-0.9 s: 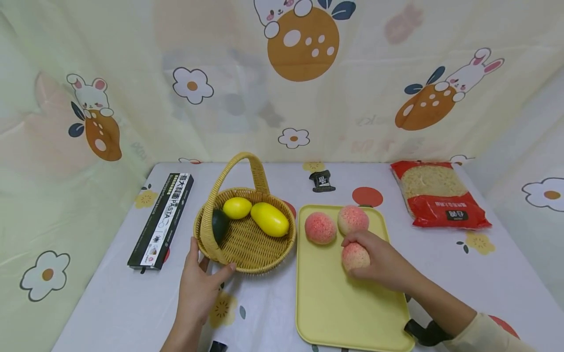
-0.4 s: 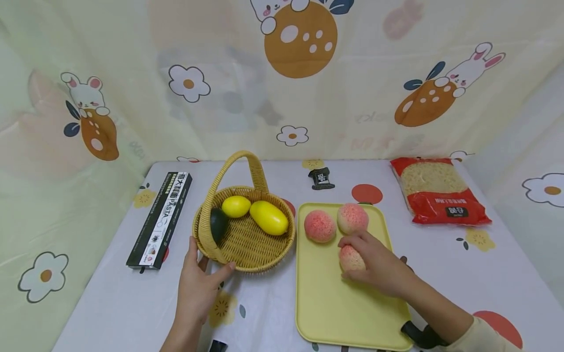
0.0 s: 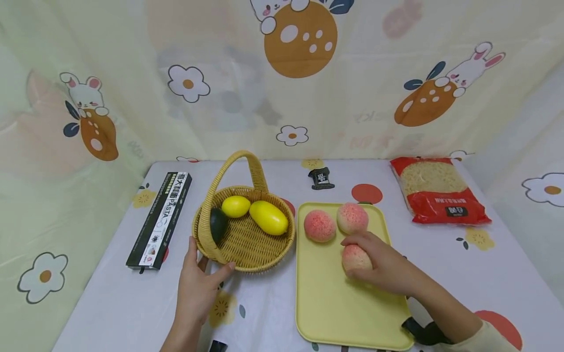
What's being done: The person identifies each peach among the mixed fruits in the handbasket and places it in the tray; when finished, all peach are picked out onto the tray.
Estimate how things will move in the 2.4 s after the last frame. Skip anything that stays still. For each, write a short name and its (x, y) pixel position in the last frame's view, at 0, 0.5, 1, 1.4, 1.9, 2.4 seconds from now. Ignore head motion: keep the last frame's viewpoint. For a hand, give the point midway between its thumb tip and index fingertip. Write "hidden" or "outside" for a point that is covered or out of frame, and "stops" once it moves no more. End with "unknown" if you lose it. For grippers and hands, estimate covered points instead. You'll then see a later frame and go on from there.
right hand: (350, 257) (354, 256) (357, 257) (362, 254) (369, 255) (379, 251)

